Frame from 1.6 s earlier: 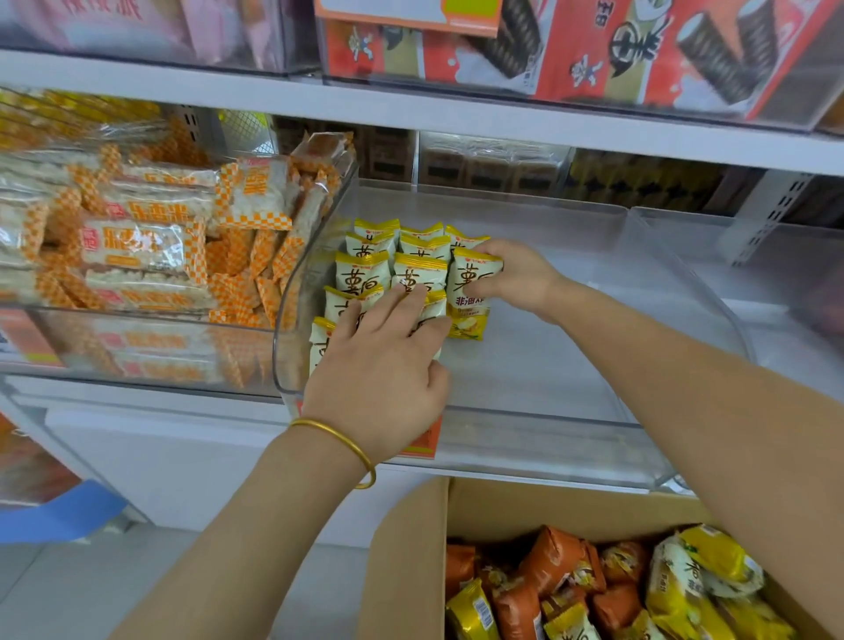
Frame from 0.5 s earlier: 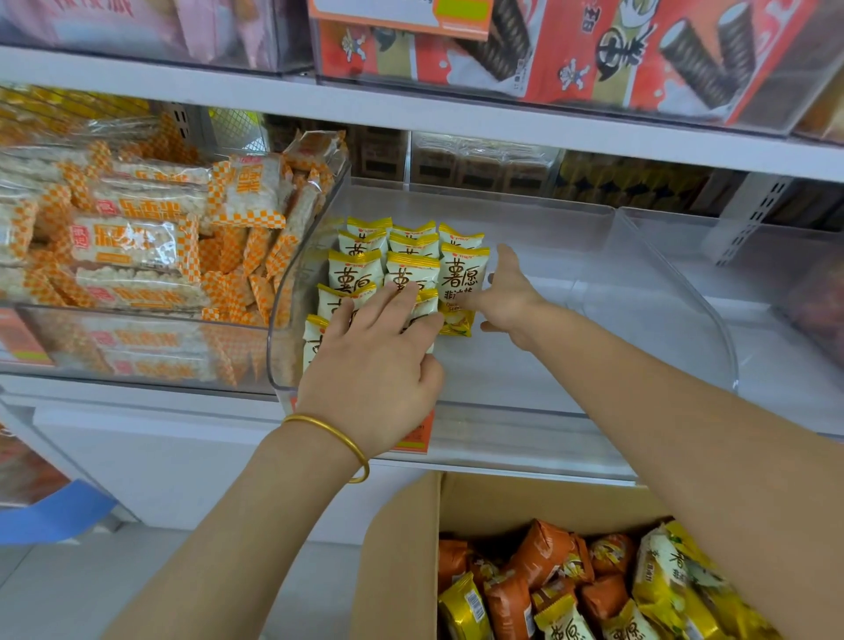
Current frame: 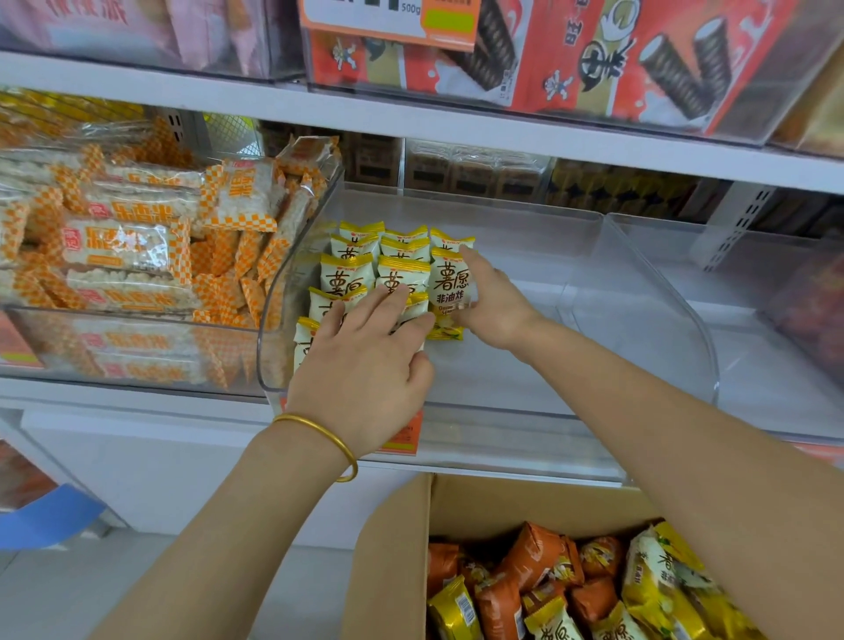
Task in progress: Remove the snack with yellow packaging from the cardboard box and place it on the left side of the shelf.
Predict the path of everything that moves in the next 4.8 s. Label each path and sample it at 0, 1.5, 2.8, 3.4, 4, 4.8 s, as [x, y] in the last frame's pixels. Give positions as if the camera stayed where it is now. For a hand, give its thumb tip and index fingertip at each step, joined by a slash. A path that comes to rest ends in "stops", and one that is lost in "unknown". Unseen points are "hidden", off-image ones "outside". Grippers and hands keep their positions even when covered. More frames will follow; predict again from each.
yellow and white snack pack: hidden [579, 586] [570, 628] [532, 600] [580, 494] [450, 283]
yellow and white snack pack: hidden [718, 600] [641, 580] outside outside [453, 345]
left hand: [423, 345]/[438, 304] [622, 566]/[584, 584] [611, 627]/[592, 614] [558, 576]/[568, 587] [624, 535]/[599, 488] [404, 336]/[402, 312]
right hand: [450, 308]/[459, 244] outside/[570, 600] [651, 609]/[657, 563] outside/[606, 631] outside/[653, 562] [433, 343]/[445, 323]

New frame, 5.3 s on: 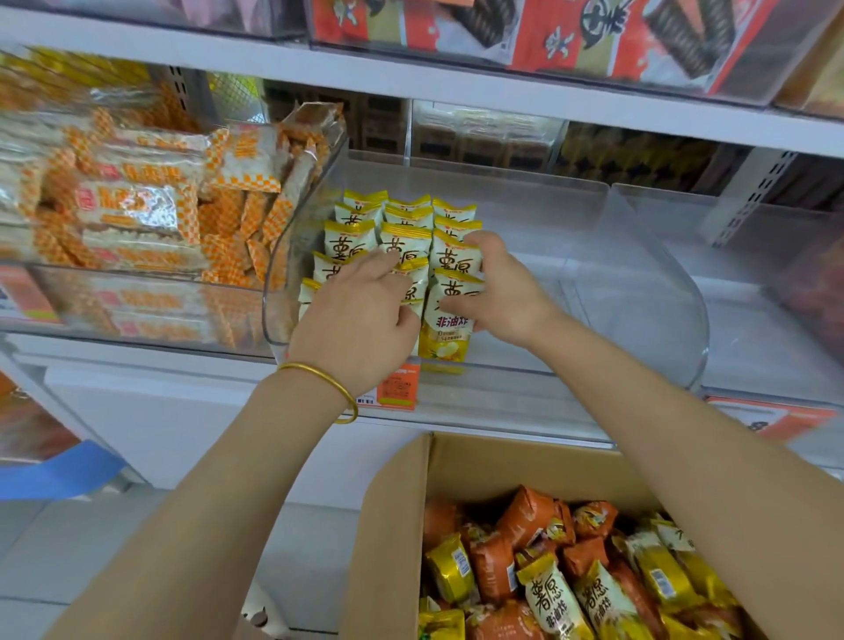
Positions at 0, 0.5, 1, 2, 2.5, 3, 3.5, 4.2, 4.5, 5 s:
yellow and white snack pack: [451, 317] [449, 316] [447, 313] [452, 297] stops
yellow and white snack pack: hidden hidden hidden [461, 585] [461, 580] [501, 528] [555, 505] [467, 323] [453, 327] [453, 353]
yellow and white snack pack: hidden hidden hidden [555, 625] [552, 627] [587, 562] [623, 577] [491, 287] [474, 302] [525, 286]
left hand: [402, 296]/[409, 269] [402, 300]/[407, 273] [401, 290]/[409, 267] outside/[478, 589] outside/[469, 608] [520, 546]/[492, 508] [601, 602]/[564, 517] [364, 307]/[396, 284] [373, 312]/[398, 295] [420, 308]/[432, 290]
right hand: [438, 300]/[461, 230] [447, 328]/[456, 253] [454, 321]/[464, 255] outside/[560, 542] outside/[574, 562] [625, 597]/[583, 549] outside/[610, 507] [477, 290]/[471, 252] [462, 290]/[445, 275] [512, 266]/[496, 268]

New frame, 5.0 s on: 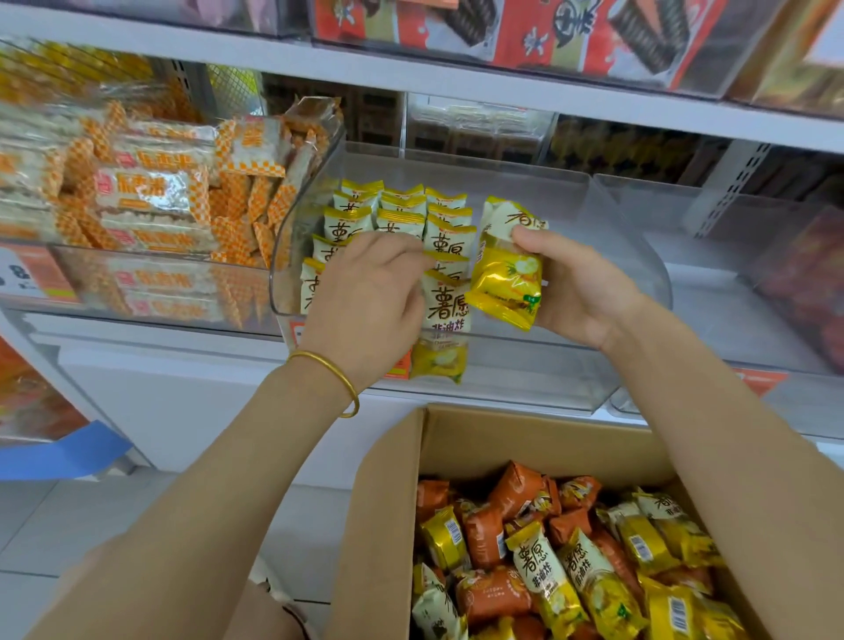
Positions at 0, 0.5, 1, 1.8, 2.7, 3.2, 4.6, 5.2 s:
yellow and white snack pack: [509, 264] [499, 240] [483, 224] [486, 209] stops
yellow and white snack pack: [545, 577] [545, 577] [545, 577] [545, 577] [503, 499] [509, 492] [493, 223] [493, 224]
yellow and white snack pack: [600, 585] [600, 585] [600, 585] [571, 551] [565, 540] [569, 507] [496, 261] [487, 275]
left hand: [412, 281]/[424, 267] [463, 301]/[474, 279] [451, 313]/[454, 289] [546, 550]/[542, 543] [549, 512]/[509, 465] [560, 514]/[536, 460] [450, 293]/[446, 272] [450, 292]/[445, 273]
right hand: [496, 243]/[483, 248] [478, 249]/[500, 231] [472, 231]/[504, 211] [556, 600]/[571, 561] [574, 533]/[571, 487] [595, 553]/[570, 473] [484, 277]/[489, 236] [468, 279]/[475, 264]

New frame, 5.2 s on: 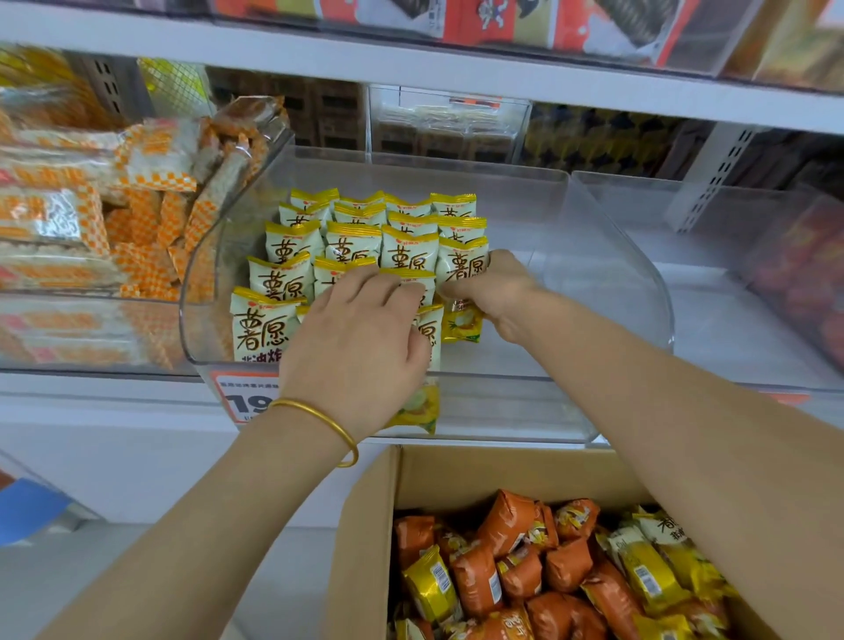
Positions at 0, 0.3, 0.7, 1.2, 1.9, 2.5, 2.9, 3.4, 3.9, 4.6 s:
yellow and white snack pack: hidden hidden hidden hidden hidden [550, 586] [516, 591] [535, 538] [499, 274] [474, 284]
yellow and white snack pack: [642, 567] [642, 567] [642, 567] [642, 567] [631, 561] [631, 633] [598, 621] [668, 600] [585, 248] [487, 326]
left hand: [411, 320]/[408, 294] [412, 318]/[408, 296] [415, 311]/[410, 293] [553, 609]/[563, 585] [575, 620]/[581, 620] [580, 560]/[588, 562] [597, 614]/[519, 524] [579, 593]/[532, 463] [470, 301]/[469, 228] [403, 336]/[408, 329]
right hand: [439, 295]/[447, 277] [425, 296]/[457, 270] [443, 287]/[483, 252] [655, 563]/[642, 535] [623, 595]/[644, 547] [602, 615]/[577, 575] [605, 639]/[568, 526] [695, 614]/[609, 502] [558, 232]/[538, 191] [480, 322]/[464, 275]

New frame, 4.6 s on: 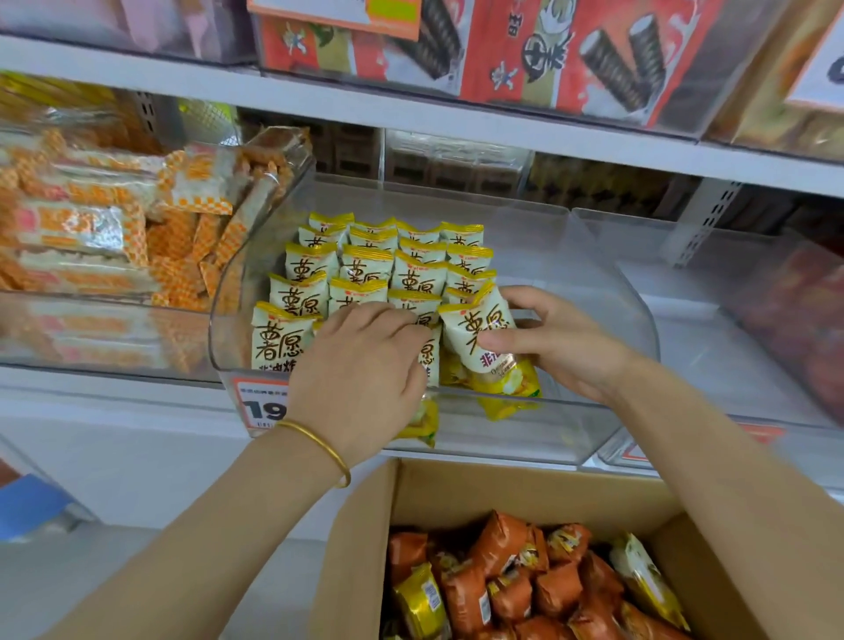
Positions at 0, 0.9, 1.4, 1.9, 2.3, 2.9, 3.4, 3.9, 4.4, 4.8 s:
yellow and white snack pack: [488, 350] [469, 385] [477, 388] stops
yellow and white snack pack: hidden hidden outside outside outside outside [505, 628] [503, 581] [573, 619] [533, 401]
yellow and white snack pack: outside outside outside outside outside outside outside [577, 603] [641, 632] [590, 266]
left hand: [410, 355]/[414, 349] [411, 350]/[418, 343] [492, 562]/[502, 543] [473, 639]/[473, 631] outside outside/[508, 571] [527, 608]/[538, 596] [509, 568]/[506, 529] [600, 613]/[574, 521] [510, 338]/[492, 317]
right hand: [482, 346]/[468, 301] [454, 374]/[470, 329] [568, 513]/[567, 473] outside outside outside/[553, 622] outside/[602, 618] outside/[575, 582] outside/[609, 558] [562, 298]/[603, 247]

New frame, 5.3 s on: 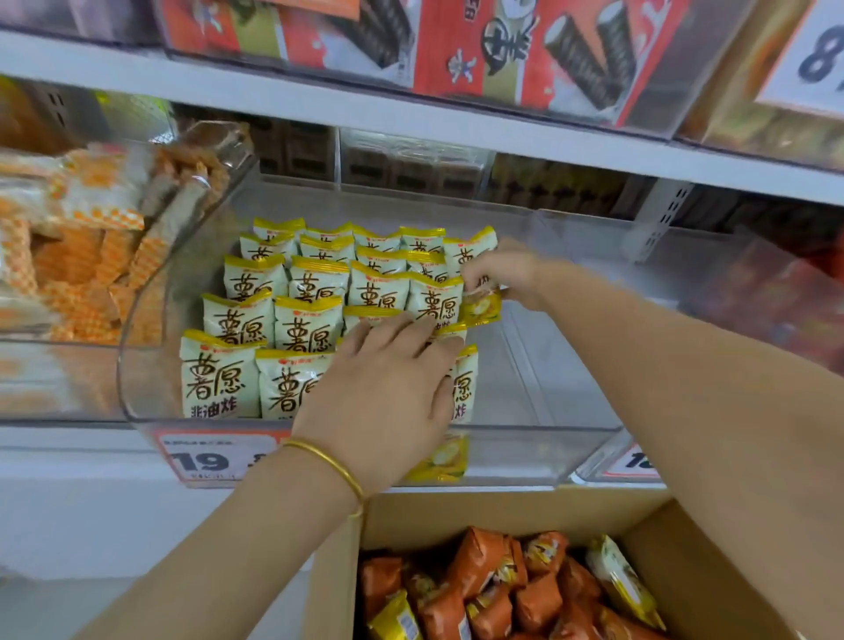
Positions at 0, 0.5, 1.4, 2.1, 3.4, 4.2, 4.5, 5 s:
yellow and white snack pack: [480, 293] [482, 296] [474, 296] [469, 315] stops
yellow and white snack pack: hidden hidden hidden hidden outside outside outside [503, 629]
left hand: [438, 384]/[439, 363] [437, 377]/[439, 354] [435, 378]/[438, 355] [456, 359]/[464, 323] outside outside/[496, 604] [497, 591]/[495, 579] [531, 577]/[521, 552]
right hand: [461, 292]/[474, 273] [456, 315]/[466, 299] [461, 303]/[483, 278] [575, 404]/[551, 332] outside outside/[590, 606] outside/[566, 626] outside

